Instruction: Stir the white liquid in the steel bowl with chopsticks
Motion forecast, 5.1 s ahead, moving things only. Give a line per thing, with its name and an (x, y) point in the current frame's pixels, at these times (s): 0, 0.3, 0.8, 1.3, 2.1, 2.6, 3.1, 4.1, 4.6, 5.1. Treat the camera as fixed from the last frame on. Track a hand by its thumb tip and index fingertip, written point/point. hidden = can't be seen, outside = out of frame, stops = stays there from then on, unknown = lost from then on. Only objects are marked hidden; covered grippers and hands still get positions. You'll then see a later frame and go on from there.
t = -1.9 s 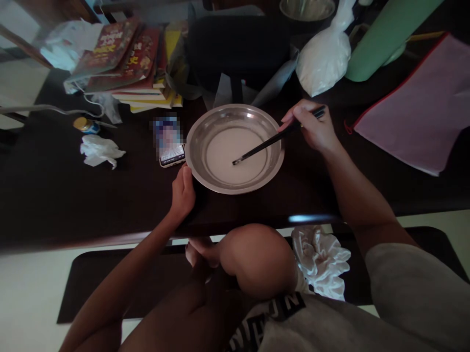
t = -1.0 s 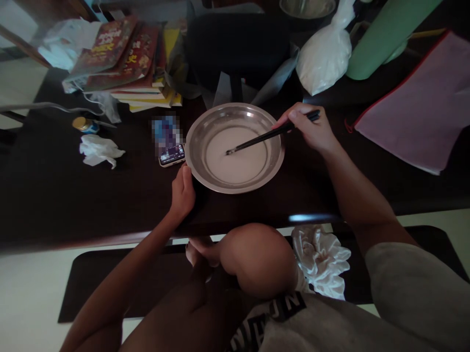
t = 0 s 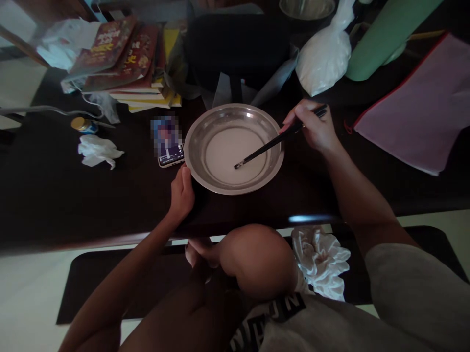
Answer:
pair of black chopsticks: (281, 138) (284, 133) (275, 140) (273, 134) (275, 134) (285, 133) (275, 141) (282, 131) (280, 138) (271, 140)
right hand: (297, 105)/(285, 123) (300, 103)/(287, 122) (293, 110)/(283, 128) (289, 112)/(283, 126) (292, 110)/(284, 128) (300, 102)/(288, 120) (292, 110)/(283, 129) (297, 103)/(288, 121) (296, 106)/(284, 126) (290, 112)/(279, 127)

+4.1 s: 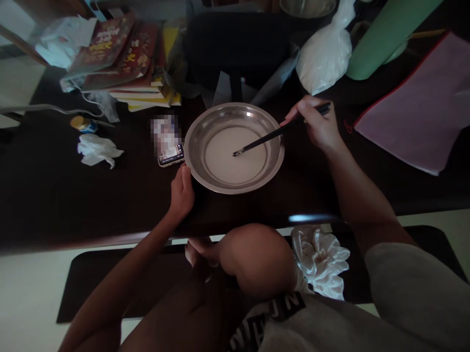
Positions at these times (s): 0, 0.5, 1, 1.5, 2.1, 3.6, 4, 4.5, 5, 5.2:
pair of black chopsticks: (282, 130) (280, 137) (271, 140) (279, 130) (270, 143) (277, 142) (274, 141) (272, 134) (284, 130) (268, 140)
left hand: (185, 168)/(197, 168) (185, 167)/(196, 165) (184, 168)/(196, 165) (184, 167)/(196, 165) (183, 167)/(193, 161) (184, 166)/(195, 162) (185, 166)/(196, 162) (184, 166)/(194, 161) stops
right hand: (297, 102)/(288, 120) (296, 105)/(284, 125) (290, 111)/(279, 127) (296, 105)/(285, 117) (289, 111)/(278, 128) (296, 104)/(283, 126) (295, 106)/(282, 127) (291, 107)/(283, 129) (302, 98)/(290, 121) (288, 113)/(278, 132)

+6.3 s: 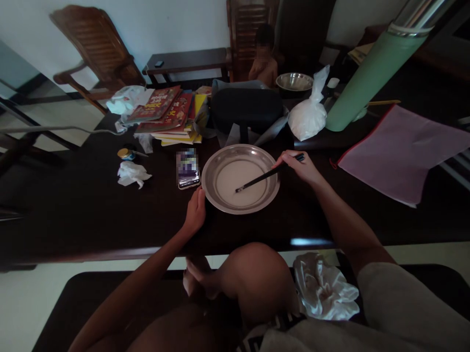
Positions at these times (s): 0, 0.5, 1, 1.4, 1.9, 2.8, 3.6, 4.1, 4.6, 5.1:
pair of black chopsticks: (269, 173) (273, 167) (278, 169) (278, 169) (271, 173) (270, 169) (271, 168) (278, 168) (277, 171) (269, 174)

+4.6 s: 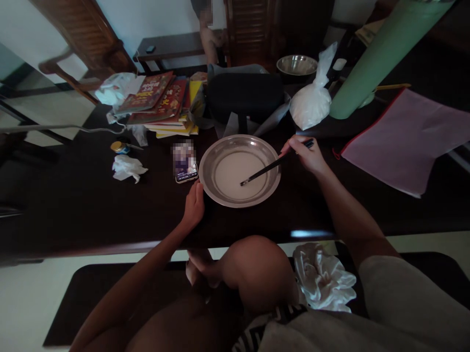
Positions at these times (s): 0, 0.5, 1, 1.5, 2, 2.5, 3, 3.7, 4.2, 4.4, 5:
pair of black chopsticks: (277, 162) (269, 166) (267, 163) (271, 158) (277, 156) (280, 158) (272, 164) (279, 157) (277, 161) (270, 159) (281, 160)
right hand: (289, 140)/(282, 153) (283, 146)/(276, 156) (280, 148)/(274, 157) (284, 144)/(277, 151) (289, 139)/(281, 147) (291, 137)/(282, 148) (285, 143)/(277, 154) (292, 137)/(283, 148) (289, 139)/(281, 151) (285, 143)/(277, 154) (293, 136)/(284, 149)

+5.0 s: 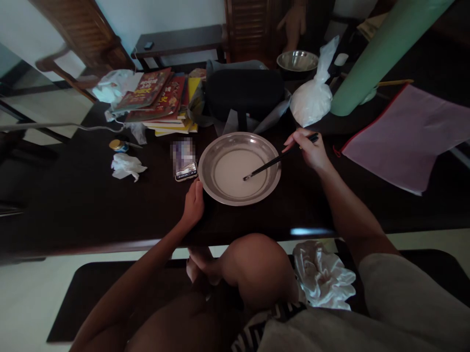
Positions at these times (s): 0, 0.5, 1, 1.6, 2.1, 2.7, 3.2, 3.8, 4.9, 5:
pair of black chopsticks: (281, 157) (270, 163) (270, 158) (279, 159) (271, 162) (281, 156) (274, 161) (274, 154) (269, 158) (275, 153)
right hand: (293, 133)/(284, 146) (284, 142)/(277, 155) (283, 142)/(277, 153) (291, 136)/(283, 148) (284, 142)/(278, 153) (292, 134)/(284, 146) (288, 138)/(280, 150) (286, 137)/(282, 149) (284, 142)/(277, 151) (288, 137)/(280, 146)

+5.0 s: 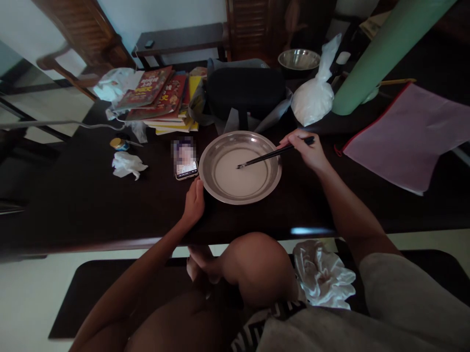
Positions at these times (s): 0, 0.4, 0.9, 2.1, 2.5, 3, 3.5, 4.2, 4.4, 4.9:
pair of black chopsticks: (276, 153) (276, 153) (283, 155) (282, 156) (282, 156) (270, 161) (274, 154) (271, 158) (280, 158) (270, 159)

